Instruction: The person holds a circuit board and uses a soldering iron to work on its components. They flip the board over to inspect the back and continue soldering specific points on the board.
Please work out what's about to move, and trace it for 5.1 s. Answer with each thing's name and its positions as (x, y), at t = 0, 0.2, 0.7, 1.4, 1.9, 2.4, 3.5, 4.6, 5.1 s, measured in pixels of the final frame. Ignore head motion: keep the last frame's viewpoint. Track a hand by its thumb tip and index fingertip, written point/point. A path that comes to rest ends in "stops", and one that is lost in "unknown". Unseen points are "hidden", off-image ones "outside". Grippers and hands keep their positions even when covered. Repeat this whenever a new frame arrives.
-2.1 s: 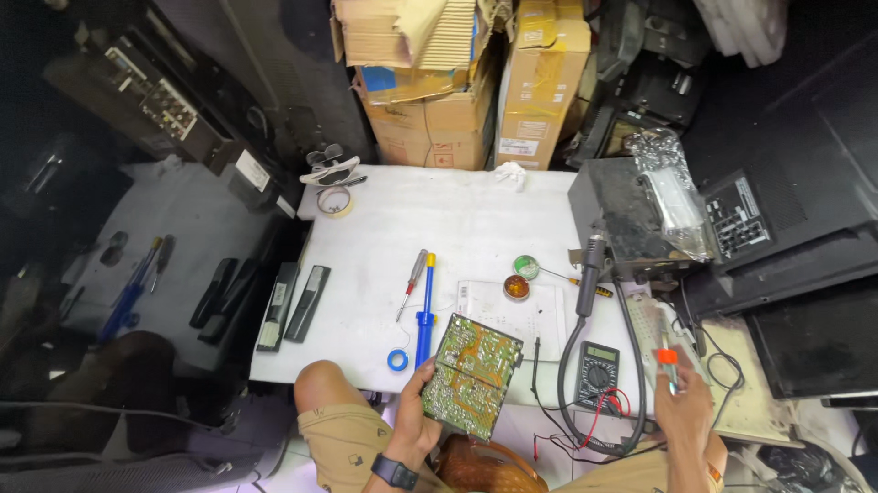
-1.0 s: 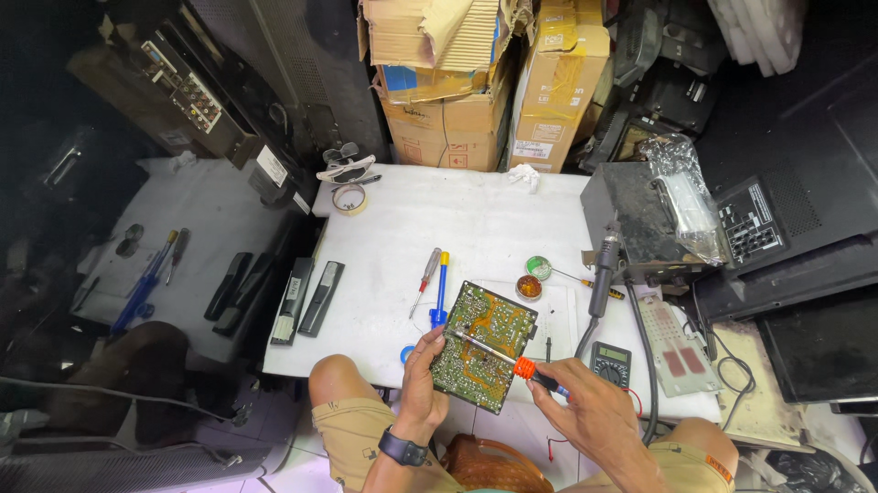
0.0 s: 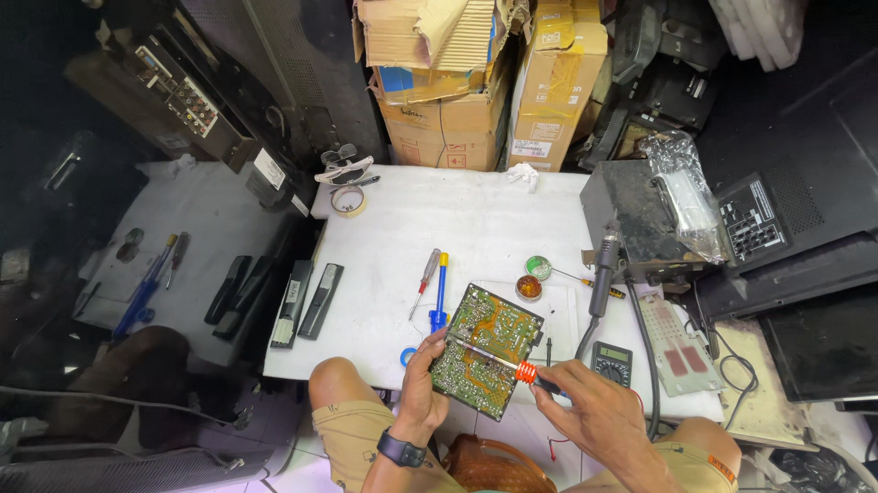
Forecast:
green circuit board: (486, 351) (486, 352) (484, 352) (483, 351) (498, 354) (496, 362) (483, 340) (480, 328) (491, 313)
orange-handled soldering iron: (527, 373) (528, 371) (540, 361) (649, 374) (542, 354) (535, 356) (528, 335) (498, 339) (513, 318)
left hand: (443, 345)/(445, 330) (443, 348)/(448, 331) (442, 344)/(447, 330) (445, 347)/(451, 333) (467, 353)/(480, 336) (466, 364)/(470, 351) (456, 347)/(450, 340) (454, 343)/(459, 336) (457, 330)/(473, 325)
right hand: (537, 386)/(537, 371) (539, 384)/(541, 369) (551, 379)/(553, 362) (639, 384)/(645, 368) (522, 367)/(533, 374) (512, 376)/(523, 372) (504, 354)/(519, 347) (475, 358)/(484, 336) (492, 336)/(506, 335)

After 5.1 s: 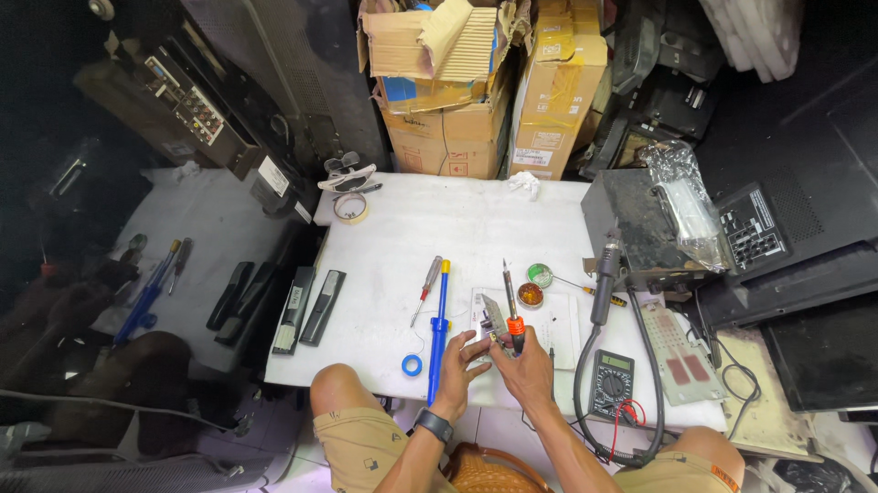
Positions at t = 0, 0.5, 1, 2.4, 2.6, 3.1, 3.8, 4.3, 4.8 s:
left hand: (460, 337)/(475, 332) (472, 329)/(465, 321) (427, 322)/(427, 311) (494, 348)/(487, 349) (483, 356)/(480, 355) (487, 342)/(490, 336) (482, 341)/(485, 342) (479, 344)/(477, 340) (481, 350)/(484, 347)
right hand: (494, 344)/(508, 342) (506, 339)/(521, 334) (507, 339)/(520, 337) (504, 339)/(517, 336) (505, 341)/(517, 339) (496, 339)/(511, 339) (486, 344)/(502, 340) (481, 346)/(498, 341) (498, 349)/(499, 326)

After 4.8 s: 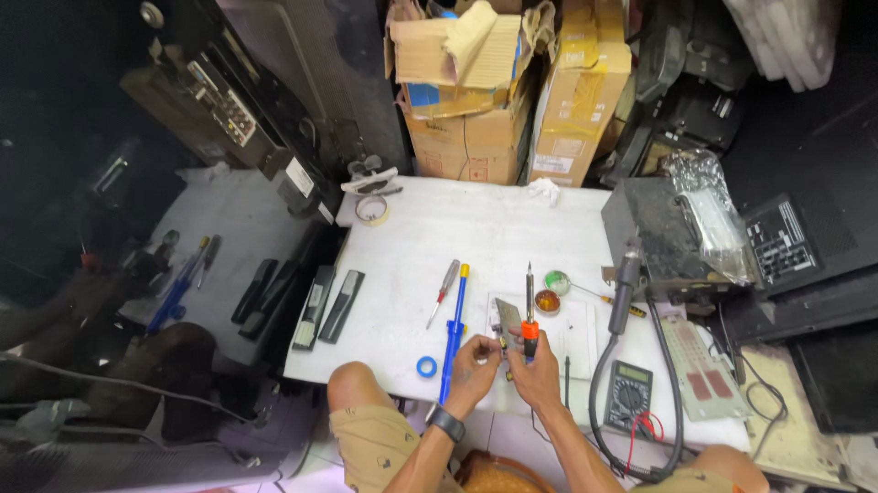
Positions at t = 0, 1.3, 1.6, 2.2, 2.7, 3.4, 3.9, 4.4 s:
green circuit board: (509, 327) (506, 331) (506, 330) (506, 346) stops
orange-handled soldering iron: (530, 330) (536, 333) (538, 337) (535, 342) (529, 339) (537, 351) (548, 358) (567, 363)
left hand: (497, 352)/(499, 350) (493, 355)/(494, 348) (502, 360)/(493, 342) (481, 360)/(479, 345) (484, 357)/(488, 346) (480, 343)/(481, 349) (467, 335)/(465, 340) (467, 331)/(466, 336)
right hand: (514, 352)/(514, 330) (507, 345)/(520, 349) (507, 344)/(521, 350) (508, 352)/(520, 356) (503, 349)/(513, 353) (519, 356)/(522, 356) (536, 363)/(535, 350) (568, 393)/(564, 383)

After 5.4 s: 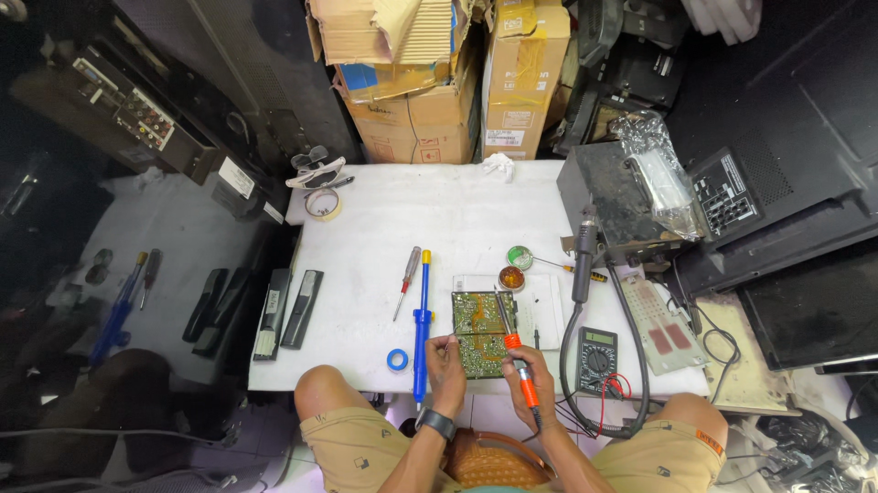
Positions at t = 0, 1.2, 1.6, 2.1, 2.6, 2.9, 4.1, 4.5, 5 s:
orange-handled soldering iron: (513, 342) (499, 382) (495, 382) stops
right hand: (507, 365)/(509, 353) (503, 401)/(504, 382) (502, 401)/(501, 383) (497, 401)/(495, 383) (498, 401)/(496, 384) (497, 402)/(495, 384) stops

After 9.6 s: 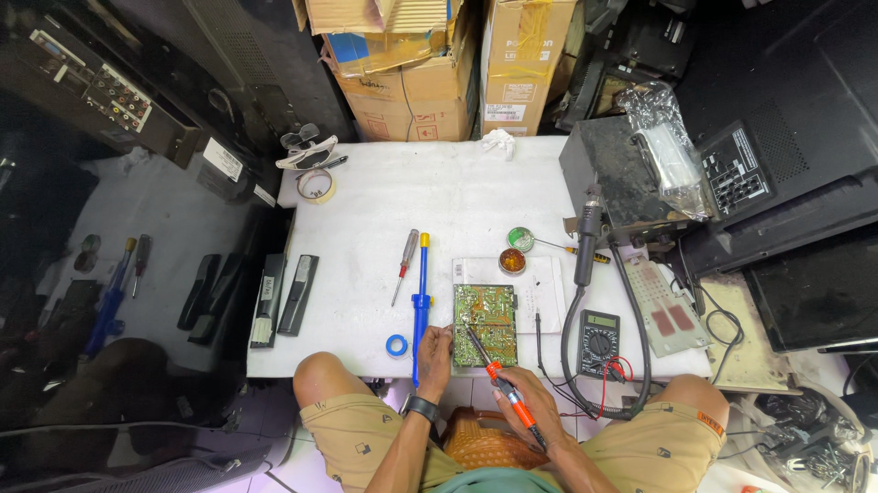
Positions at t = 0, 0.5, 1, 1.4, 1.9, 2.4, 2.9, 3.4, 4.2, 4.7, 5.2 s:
green circuit board: (484, 326) (484, 326) (484, 326) (484, 326) (484, 326) (484, 326) (483, 322) (488, 320) (518, 346) (499, 326) (492, 323)
orange-handled soldering iron: (494, 370) (497, 366) (504, 361) (520, 337) (514, 331) (514, 329) (518, 329) (544, 316) (547, 287) (560, 281) (543, 301)
left hand: (447, 332)/(443, 343) (455, 340)/(454, 337) (452, 335)/(447, 330) (450, 335)/(448, 329) (440, 340)/(442, 335) (440, 342)/(442, 337) (455, 333)/(444, 321) (464, 337)/(460, 322) (473, 363)/(484, 353) (471, 346)/(467, 328) (472, 340)/(463, 329)
right hand: (498, 391)/(497, 373) (500, 388)/(498, 368) (509, 378)/(508, 360) (534, 339)/(525, 331) (531, 328)/(518, 322) (530, 328)/(519, 322) (536, 331)/(525, 323) (564, 326)/(553, 313) (563, 298)/(552, 283) (578, 295)/(570, 282) (560, 315)/(552, 299)

